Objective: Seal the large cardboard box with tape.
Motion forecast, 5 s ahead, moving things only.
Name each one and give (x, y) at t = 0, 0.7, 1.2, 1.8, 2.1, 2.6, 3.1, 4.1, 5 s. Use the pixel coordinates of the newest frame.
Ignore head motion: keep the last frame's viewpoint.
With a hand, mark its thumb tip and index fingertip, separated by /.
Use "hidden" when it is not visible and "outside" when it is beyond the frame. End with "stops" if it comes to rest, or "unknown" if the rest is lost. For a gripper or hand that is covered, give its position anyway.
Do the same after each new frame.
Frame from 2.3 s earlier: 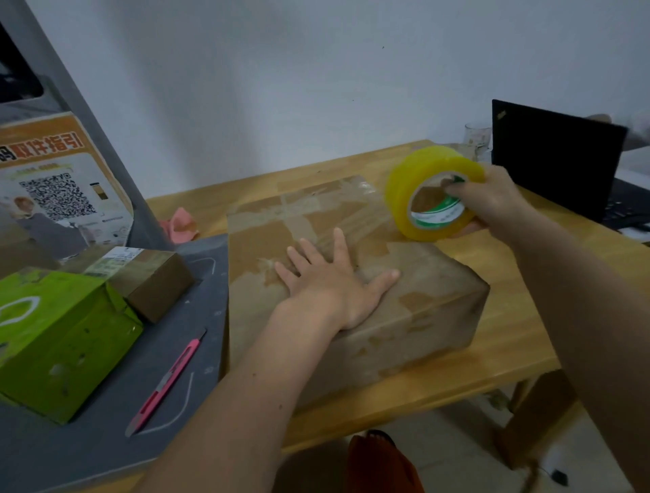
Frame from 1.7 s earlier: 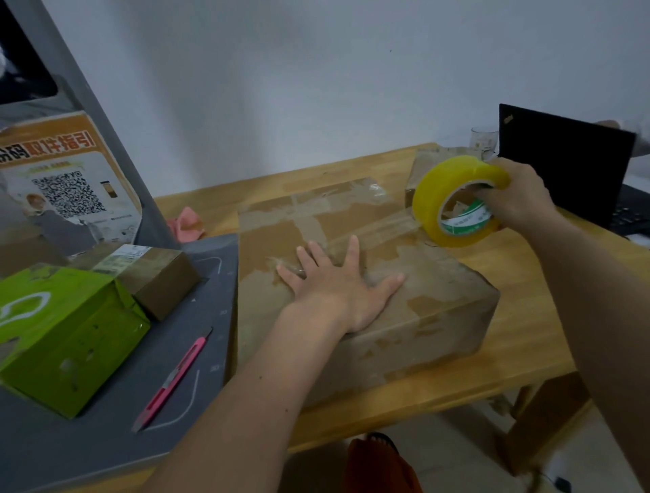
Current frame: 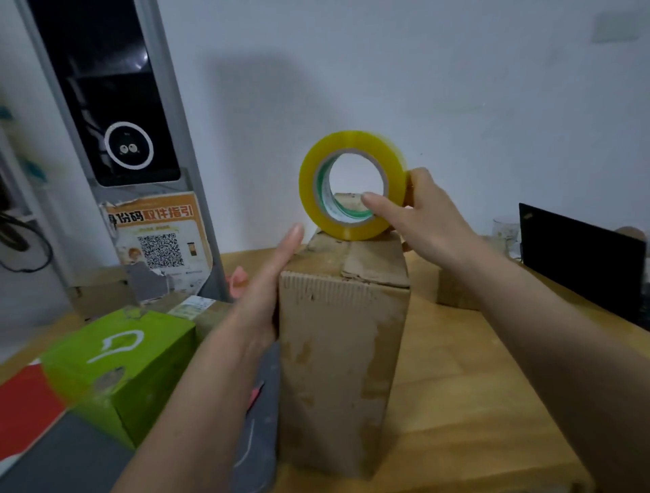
large cardboard box: (343, 341) (325, 314) (332, 320) (339, 332) (337, 329) (329, 331) (327, 324) (413, 365) (401, 373)
yellow tape roll: (352, 185) (358, 176) (415, 188) (411, 209) (404, 211) (398, 218) (380, 206) (308, 308) (392, 300)
left hand: (309, 237)/(325, 257) (299, 236)/(281, 216) (312, 258)/(322, 230) (395, 256)/(344, 266) (365, 248)/(358, 236) (357, 237)/(340, 237) (331, 224)/(317, 211) (318, 360)/(313, 347) (380, 356)/(332, 305)
right hand: (360, 189)/(387, 188) (377, 174)/(380, 165) (428, 183)/(432, 159) (432, 202)/(440, 158) (417, 213)/(440, 158) (389, 249)/(405, 230) (378, 236)/(393, 217) (320, 312)/(325, 296) (393, 315)/(394, 298)

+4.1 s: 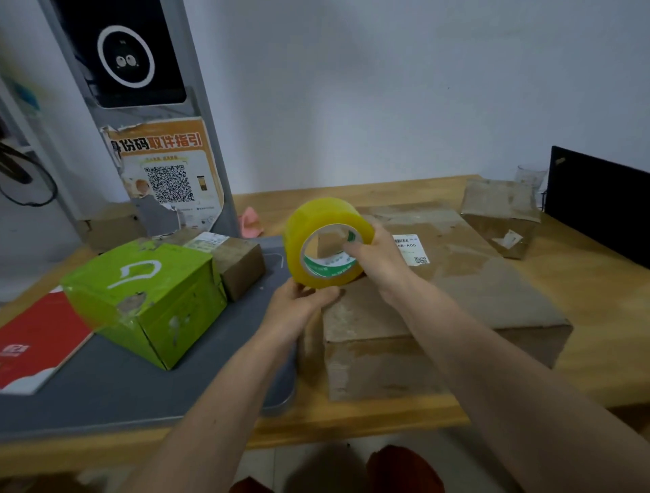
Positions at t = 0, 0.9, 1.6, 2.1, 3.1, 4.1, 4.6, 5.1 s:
large cardboard box: (437, 300) (421, 308) (434, 304) (403, 302) (401, 297) (398, 293) (379, 282) (376, 272)
yellow tape roll: (329, 243) (418, 236) (453, 235) (416, 235) (483, 234) (532, 275) (517, 217) (389, 88)
left hand: (340, 292)/(333, 281) (403, 290)/(352, 242) (414, 291)/(353, 247) (423, 283)/(374, 242) (457, 288)/(400, 243) (432, 259)/(390, 245) (347, 250)/(313, 245) (333, 166)/(360, 183)
right hand: (342, 246)/(347, 231) (417, 252)/(421, 234) (455, 243)/(463, 248) (427, 236)/(447, 240) (487, 235)/(486, 235) (524, 277)/(523, 281) (495, 239)/(472, 238) (404, 100)/(414, 108)

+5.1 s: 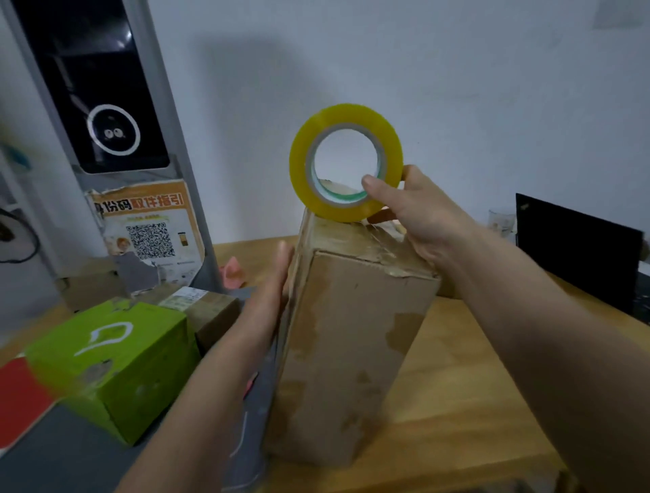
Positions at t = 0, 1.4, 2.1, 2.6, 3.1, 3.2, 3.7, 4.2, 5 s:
large cardboard box: (345, 330) (322, 323) (373, 334) (370, 342) (352, 331) (367, 334) stops
yellow tape roll: (345, 163) (413, 237) (369, 277) (374, 300) (407, 271) (406, 271) (393, 272) stops
pink utility knife: (250, 385) (250, 385) (250, 385) (250, 385) (250, 385) (250, 385) (232, 406) (325, 355) (407, 337)
left hand: (295, 234)/(324, 246) (293, 229)/(307, 257) (392, 410)/(368, 384) (375, 379)/(341, 309) (367, 367)/(339, 314) (360, 364)/(339, 315) (230, 409)/(215, 412) (326, 356)/(326, 349) (386, 307)/(364, 256)
right hand: (358, 174)/(370, 178) (404, 256)/(408, 250) (374, 281)/(373, 267) (376, 306)/(374, 289) (410, 276)/(412, 263) (407, 275)/(411, 263) (404, 287)/(425, 272) (373, 323)/(368, 312) (415, 327)/(408, 324)

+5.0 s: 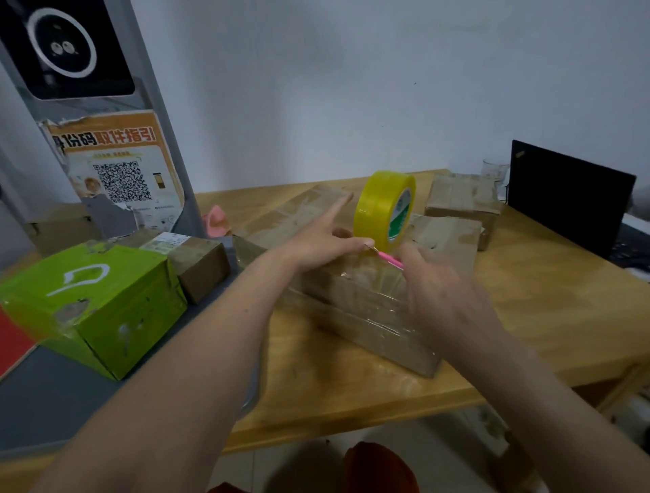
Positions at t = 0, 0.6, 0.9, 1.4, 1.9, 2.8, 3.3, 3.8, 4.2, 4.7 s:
yellow tape roll: (385, 210) (388, 209) (385, 209) (368, 195) (331, 187) (270, 235) (278, 249) (285, 253) (255, 266) (232, 285)
pink utility knife: (398, 264) (384, 260) (376, 262) (415, 266) (394, 256) (427, 251) stops
left hand: (376, 246)/(354, 196) (379, 249)/(384, 233) (377, 248)/(381, 231) (374, 235)/(374, 217) (343, 226)/(339, 210) (285, 264)/(288, 242) (290, 273)/(292, 252) (295, 271)/(297, 251) (275, 273)/(284, 260) (248, 277)/(266, 265)
right hand: (405, 263)/(398, 260) (399, 269)/(397, 265) (406, 291)/(396, 269) (416, 280)/(407, 270) (402, 250)/(394, 244) (341, 289)/(367, 228) (365, 299)/(369, 262) (342, 286)/(363, 235) (325, 276)/(330, 237) (286, 283)/(288, 259)

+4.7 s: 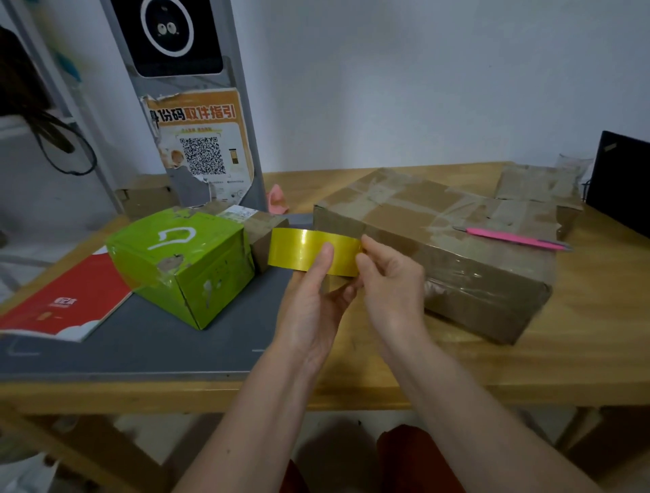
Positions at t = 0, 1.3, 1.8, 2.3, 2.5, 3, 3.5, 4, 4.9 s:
yellow tape roll: (315, 252) (292, 269) (284, 268) (260, 259) (263, 260) (270, 265) (269, 262) (265, 260) (297, 268)
left hand: (332, 245)/(343, 238) (305, 267)/(315, 254) (320, 276)/(320, 266) (300, 269)/(293, 256) (303, 273)/(294, 252) (315, 283)/(302, 253) (317, 278)/(302, 249) (312, 278)/(300, 249) (327, 294)/(332, 277)
right hand: (361, 257)/(362, 235) (337, 268)/(332, 276) (329, 281)/(338, 279) (310, 281)/(310, 280) (311, 275)/(308, 275) (305, 285)/(303, 281) (309, 298)/(305, 295) (308, 297)/(304, 294) (316, 281)/(330, 268)

